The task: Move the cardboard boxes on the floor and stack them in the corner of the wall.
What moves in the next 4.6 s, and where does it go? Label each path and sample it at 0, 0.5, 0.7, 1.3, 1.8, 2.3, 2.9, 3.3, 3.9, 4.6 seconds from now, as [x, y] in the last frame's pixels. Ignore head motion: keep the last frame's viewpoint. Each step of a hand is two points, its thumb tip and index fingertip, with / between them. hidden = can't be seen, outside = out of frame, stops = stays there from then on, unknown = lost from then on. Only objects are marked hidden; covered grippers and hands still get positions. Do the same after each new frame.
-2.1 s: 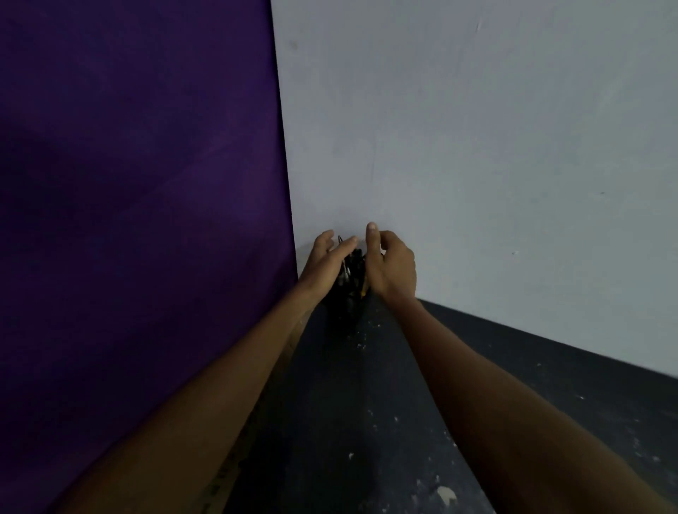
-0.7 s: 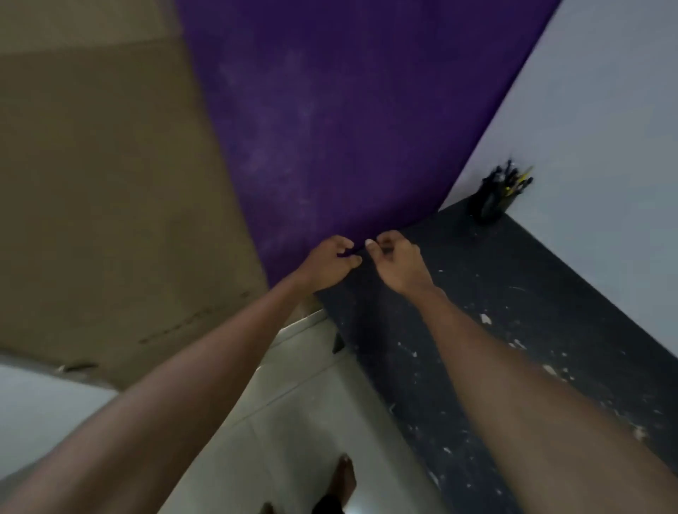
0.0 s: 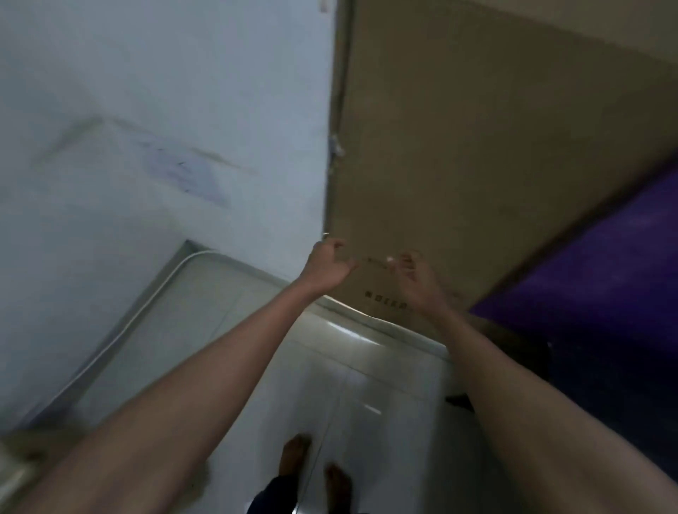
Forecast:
taped cardboard box with torn patches: hidden [103, 509] [103, 509] [103, 509] [103, 509] [103, 509] [103, 509] [107, 511] [147, 489] [176, 463]
left hand: [354, 260]/[344, 243] [186, 326]/[170, 315] [113, 371]/[100, 363] outside outside outside outside outside outside outside
right hand: [385, 259]/[394, 260] [240, 287]/[253, 270] [185, 309]/[202, 289] [31, 347]/[58, 324] outside/[17, 365] outside/[5, 406] [21, 478]/[33, 459] [23, 502]/[41, 482] [75, 463]/[108, 449] [157, 434]/[182, 420]

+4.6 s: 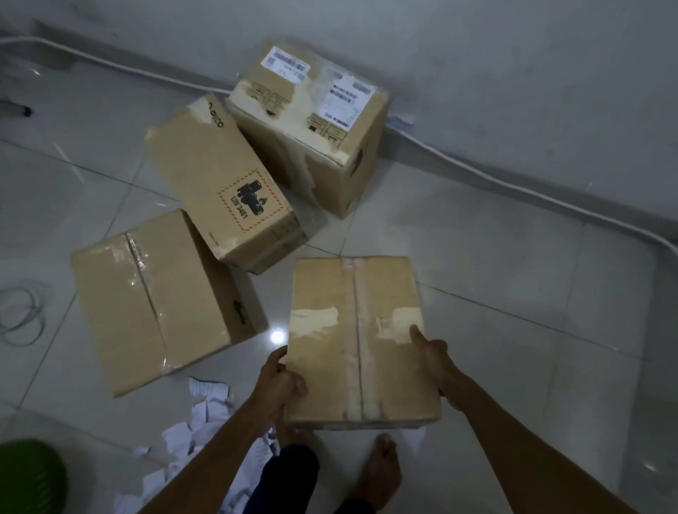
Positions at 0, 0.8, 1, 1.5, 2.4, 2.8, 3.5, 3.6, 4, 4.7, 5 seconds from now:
taped cardboard box with torn patches: [360, 341] [347, 344] [351, 344] [384, 358] hidden hidden hidden hidden hidden outside outside
left hand: [303, 391]/[304, 355] [308, 318]/[310, 323] [313, 315]/[312, 316] [339, 323]/[333, 316] unknown
right hand: [411, 326]/[423, 346] [407, 327]/[395, 330] [415, 329]/[401, 332] [483, 340]/[449, 348] unknown

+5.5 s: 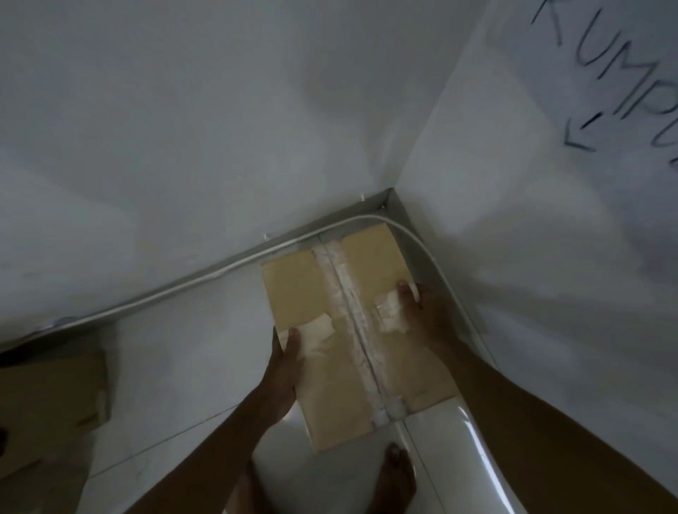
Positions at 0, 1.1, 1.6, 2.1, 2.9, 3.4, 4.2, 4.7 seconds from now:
taped cardboard box with torn patches: [355, 334] [358, 300] [367, 296] [366, 294] [370, 279] stops
left hand: [294, 328]/[300, 317] [314, 301]/[313, 292] [326, 292]/[318, 289] [318, 291]/[294, 294] outside unknown
right hand: [400, 283]/[401, 297] [411, 320]/[425, 343] [419, 316]/[432, 337] [426, 325]/[434, 350] [460, 512]/[483, 497] unknown

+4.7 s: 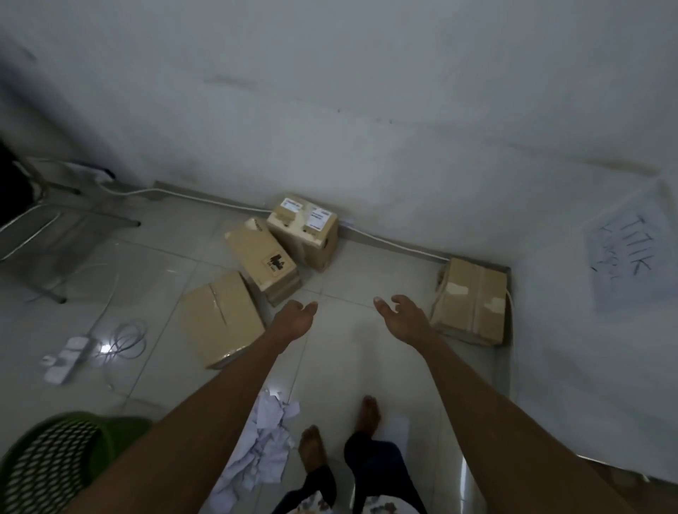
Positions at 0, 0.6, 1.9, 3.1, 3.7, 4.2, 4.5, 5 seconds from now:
plain taped cardboard box: [222, 318] [222, 318] [222, 318] [222, 318] [204, 322] [204, 303] [213, 268] [247, 247]
left hand: [316, 299]/[303, 308] [249, 290]/[250, 308] [188, 307]/[174, 316] [200, 313]/[200, 324] [177, 313]/[179, 325] [166, 284]/[173, 298] [168, 242]/[179, 250] [208, 210]/[215, 216]
right hand: [374, 297]/[391, 300] [310, 267]/[329, 269] [245, 294]/[263, 297] [240, 296]/[249, 309] [231, 294]/[242, 311] [238, 266]/[250, 293] [255, 236]/[273, 271] [292, 216]/[311, 259]

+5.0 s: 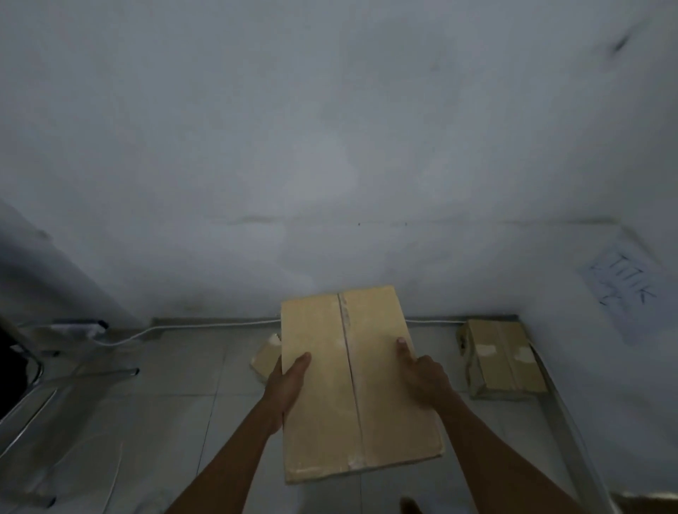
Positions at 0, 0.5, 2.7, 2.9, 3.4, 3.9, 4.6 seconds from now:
plain taped cardboard box: [355, 382] [390, 381] [549, 325] [540, 334] [519, 344] [511, 351] [509, 351]
left hand: [309, 353]/[304, 355] [349, 341]/[339, 342] [522, 312]/[499, 309] [518, 319]/[502, 314] [501, 325]/[491, 321] [498, 332]/[484, 330] [498, 331]/[486, 331]
right hand: [396, 339]/[410, 373] [442, 347]/[447, 388] [601, 317]/[595, 336] [584, 324]/[575, 344] [551, 329]/[553, 343] [540, 334]/[540, 347] [545, 355]/[554, 381]

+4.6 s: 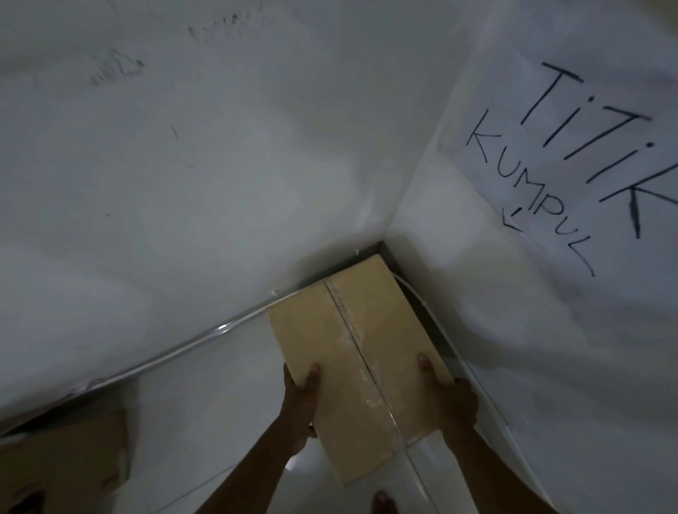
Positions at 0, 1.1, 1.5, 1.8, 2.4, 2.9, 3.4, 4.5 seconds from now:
plain taped cardboard box: [360, 362] [386, 314] [385, 307] [386, 306] [390, 296] stops
left hand: [316, 360]/[303, 354] [346, 307]/[328, 306] [343, 308]/[325, 305] [331, 319]/[308, 314] [249, 457]/[226, 415] outside unknown
right hand: [420, 356]/[446, 387] [444, 305]/[472, 338] [446, 309]/[490, 343] [430, 338]/[488, 349] [351, 442]/[421, 394] unknown

